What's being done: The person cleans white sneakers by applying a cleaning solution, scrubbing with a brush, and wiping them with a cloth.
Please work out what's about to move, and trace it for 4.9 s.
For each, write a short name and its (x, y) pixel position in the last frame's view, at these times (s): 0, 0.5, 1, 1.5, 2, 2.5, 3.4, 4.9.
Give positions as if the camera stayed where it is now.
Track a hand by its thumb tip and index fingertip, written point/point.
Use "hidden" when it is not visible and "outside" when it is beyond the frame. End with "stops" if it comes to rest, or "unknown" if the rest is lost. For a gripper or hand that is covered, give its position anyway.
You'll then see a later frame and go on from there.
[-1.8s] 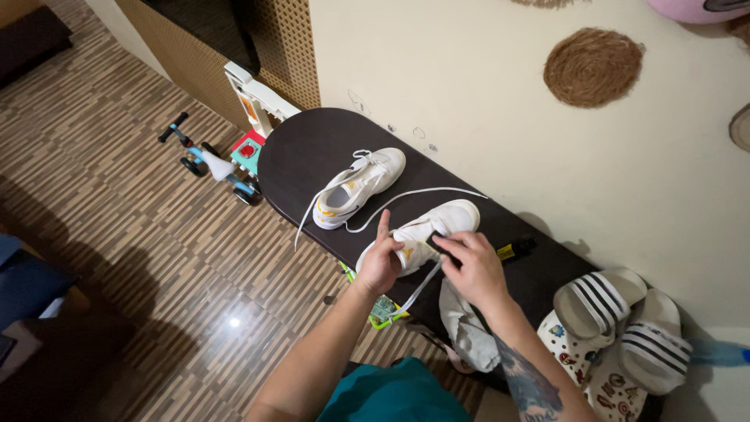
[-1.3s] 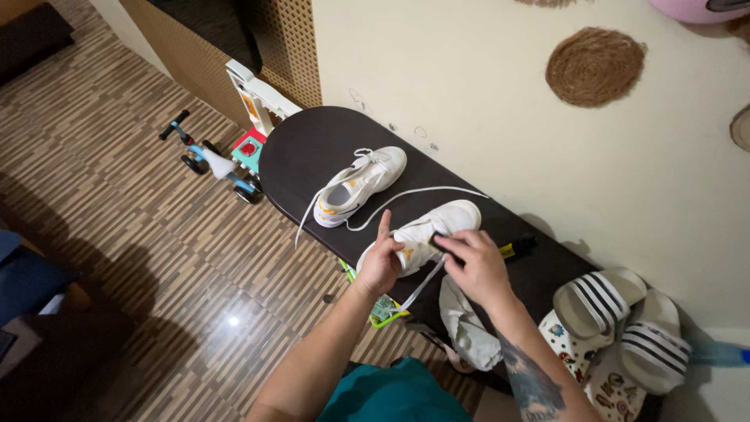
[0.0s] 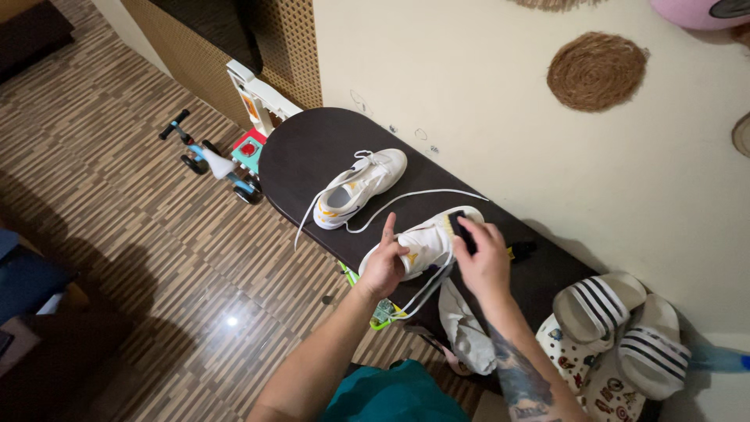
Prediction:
black shoe brush with pale bristles: (462, 231) (446, 236) (445, 236) (421, 244) (430, 240) (417, 255) (421, 246) (433, 259)
left hand: (403, 249)/(394, 214) (407, 251)/(393, 217) (403, 252)/(393, 217) (365, 226)/(394, 214) (359, 228)/(392, 215) (355, 225)/(389, 213) (367, 226)/(383, 219) (382, 238)/(394, 218)
right hand: (454, 239)/(459, 221) (445, 241)/(454, 224) (440, 243)/(441, 226) (417, 252)/(419, 233) (424, 244)/(424, 229) (420, 259)/(422, 239) (423, 253)/(432, 236) (433, 265)/(437, 249)

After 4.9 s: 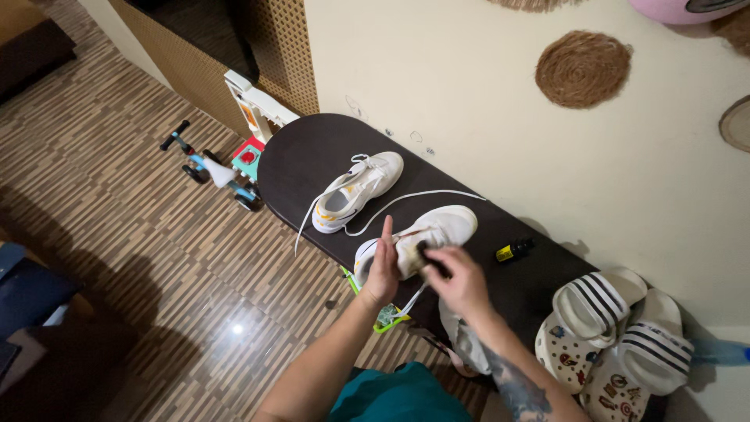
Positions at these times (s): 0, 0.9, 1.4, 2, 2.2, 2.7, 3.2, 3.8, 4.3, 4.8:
white sneaker, mostly unlaced: (416, 240) (410, 257) (399, 247) (396, 244) (394, 244) (398, 245) (402, 246) (418, 258) stops
black shoe brush with pale bristles: (429, 258) (471, 249) (442, 234) (438, 236) (442, 269) (444, 258) (475, 270) (489, 278) stops
light gray cloth: (463, 338) (463, 338) (463, 338) (463, 338) (463, 338) (463, 338) (463, 338) (453, 320) (454, 320) (435, 287)
left hand: (378, 239)/(391, 219) (406, 223)/(386, 219) (375, 220)/(367, 219) (371, 219)/(368, 217) (372, 220)/(366, 218) (373, 219)/(367, 217) (394, 228)/(369, 214) (446, 342)/(447, 316) (442, 310)/(441, 285) (413, 284)/(413, 288)
right hand: (429, 264)/(433, 248) (470, 253)/(480, 238) (439, 243)/(446, 228) (437, 242)/(445, 227) (441, 280)/(445, 263) (441, 266)/(445, 251) (480, 277)/(484, 264) (461, 336)/(460, 317) (456, 298)/(464, 298) (466, 256)/(465, 260)

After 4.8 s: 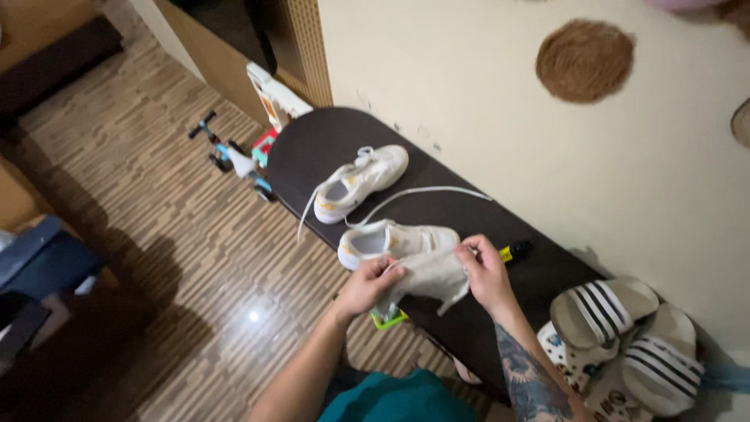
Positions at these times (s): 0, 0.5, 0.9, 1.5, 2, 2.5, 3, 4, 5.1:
light gray cloth: (429, 279) (418, 267) (440, 270) (441, 268) (416, 249) (409, 249) (415, 242) (423, 253) (428, 251)
left hand: (404, 271)/(404, 276) (393, 247)/(402, 244) (446, 304)/(449, 289) (397, 225)/(379, 214) (389, 213)/(415, 229) (379, 212)/(402, 219) (372, 209)/(401, 221) (389, 224)/(398, 216) (389, 238)/(385, 219)
right hand: (458, 248)/(458, 253) (468, 250)/(466, 249) (423, 286)/(433, 271) (429, 262)/(437, 246) (388, 264)/(392, 242) (396, 267)/(407, 235) (381, 269)/(388, 238) (389, 256)/(391, 237) (423, 265)/(423, 247)

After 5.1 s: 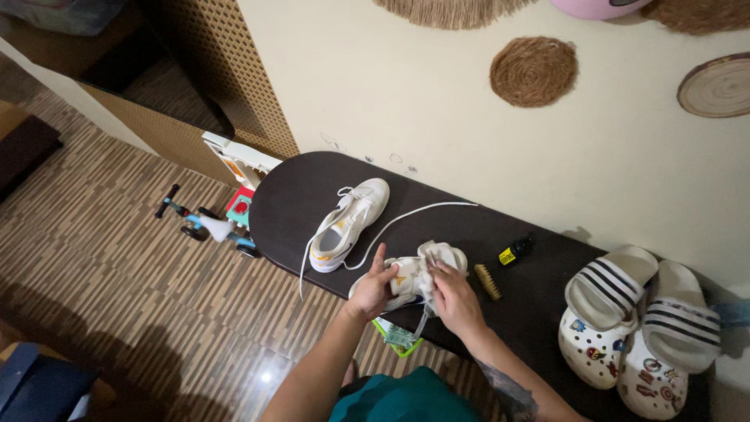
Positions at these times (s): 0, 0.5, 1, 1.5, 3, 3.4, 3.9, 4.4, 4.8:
white sneaker, mostly unlaced: (407, 279) (407, 278) (419, 268) (423, 266) (421, 260) (423, 268) (415, 268) stops
light gray cloth: (436, 267) (436, 265) (430, 273) (482, 274) (426, 269) (439, 310) (449, 272) (447, 276) (479, 302)
left hand: (396, 266)/(384, 246) (391, 263)/(384, 247) (396, 257)/(386, 248) (393, 262)/(389, 246) (388, 261)/(399, 245) (413, 266)/(395, 246) (410, 257)/(387, 245) (413, 257)/(383, 243) (419, 261)/(381, 236)
right hand: (437, 285)/(431, 267) (429, 296)/(423, 283) (417, 301)/(409, 288) (481, 281)/(480, 272) (416, 285)/(416, 268) (468, 304)/(463, 298) (438, 294)/(443, 284) (454, 284)/(454, 281) (507, 288)/(500, 286)

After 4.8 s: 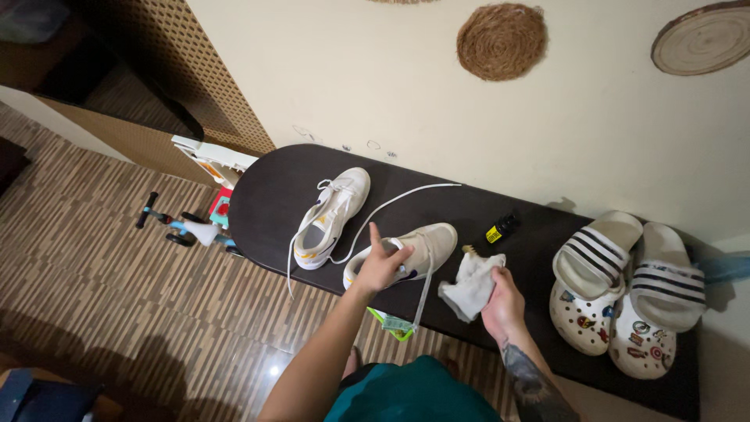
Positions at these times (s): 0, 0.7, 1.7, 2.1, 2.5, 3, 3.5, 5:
light gray cloth: (471, 286) (431, 255) (458, 292) (495, 308) (433, 253) (454, 269) (448, 252) (413, 248)
left hand: (407, 251)/(367, 229) (385, 256)/(377, 231) (382, 265)/(379, 232) (377, 267)/(375, 231) (395, 275)/(377, 237) (385, 269)/(367, 235) (388, 273)/(370, 235) (394, 272)/(381, 230)
right hand: (498, 269)/(490, 267) (425, 264)/(428, 258) (485, 284)/(478, 280) (520, 270)/(514, 268) (440, 251)/(436, 247) (495, 242)/(466, 236) (444, 254)/(439, 248) (429, 265)/(416, 236)

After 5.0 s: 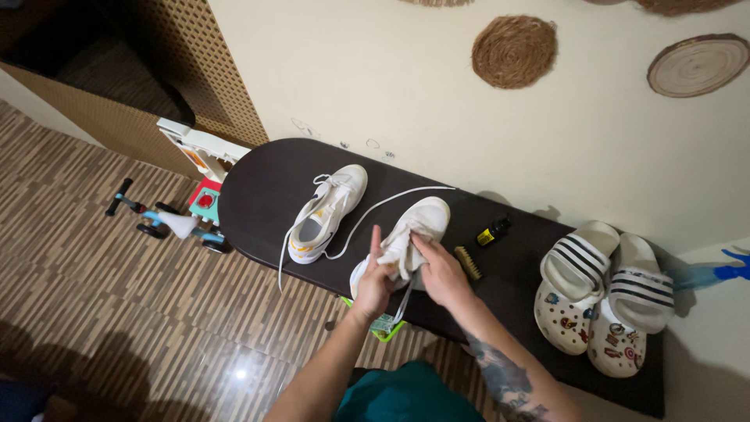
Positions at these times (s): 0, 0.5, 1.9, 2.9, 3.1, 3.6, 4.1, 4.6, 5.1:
white sneaker, mostly unlaced: (402, 244) (405, 239) (402, 252) (408, 260) (409, 262) (399, 262) (397, 259) (409, 252) (433, 236)
light gray cloth: (408, 249) (407, 242) (486, 299) (512, 300) stops
left hand: (391, 270)/(378, 228) (387, 265)/(375, 225) (395, 223)/(378, 225) (460, 254)/(452, 258) (442, 237)/(432, 251) (338, 250)/(337, 238) (339, 262)/(352, 263) (371, 254)/(413, 270) (407, 237)/(440, 237)
right hand: (425, 265)/(413, 236) (427, 262)/(422, 234) (506, 287)/(503, 266) (389, 267)/(387, 244) (389, 260)/(389, 239) (391, 262)/(389, 244) (359, 297)/(366, 275) (419, 266)/(418, 260) (495, 267)/(484, 261)

